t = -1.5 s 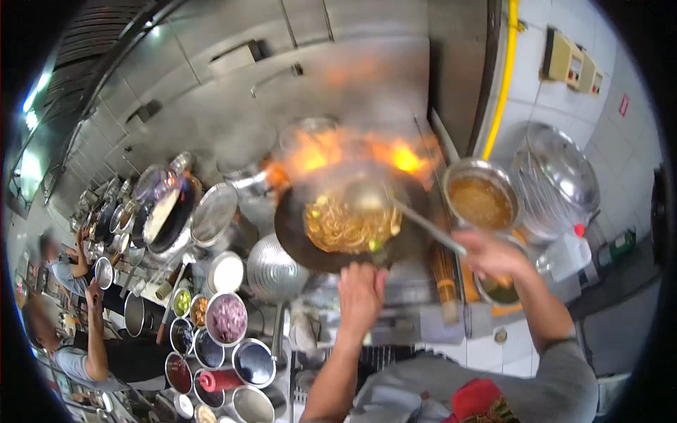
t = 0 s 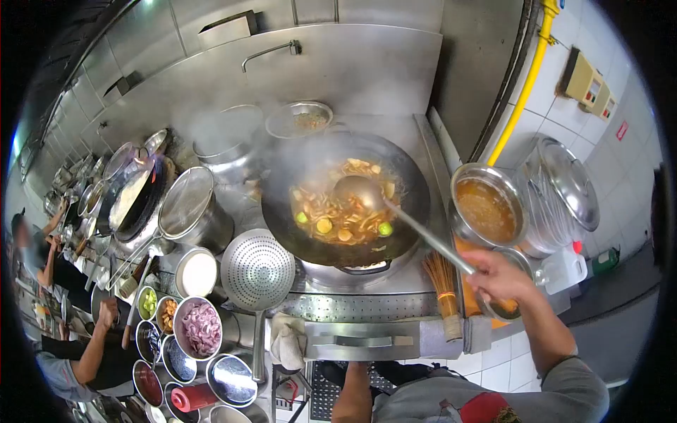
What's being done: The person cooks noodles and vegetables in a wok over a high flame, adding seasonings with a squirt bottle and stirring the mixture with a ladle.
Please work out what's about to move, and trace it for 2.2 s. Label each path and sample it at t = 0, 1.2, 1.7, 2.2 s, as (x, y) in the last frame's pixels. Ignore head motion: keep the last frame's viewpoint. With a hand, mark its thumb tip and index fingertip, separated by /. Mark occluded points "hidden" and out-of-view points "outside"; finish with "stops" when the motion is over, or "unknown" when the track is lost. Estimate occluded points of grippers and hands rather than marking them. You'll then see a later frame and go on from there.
black wok with noodles: (346, 201) (366, 201) (342, 208) (342, 208)
long-handled metal ladle: (407, 219) (437, 204) (414, 240) (453, 263)
right hand: (461, 278)/(452, 252) (492, 261)/(482, 233) (481, 308)/(471, 279) (543, 325)/(531, 295)

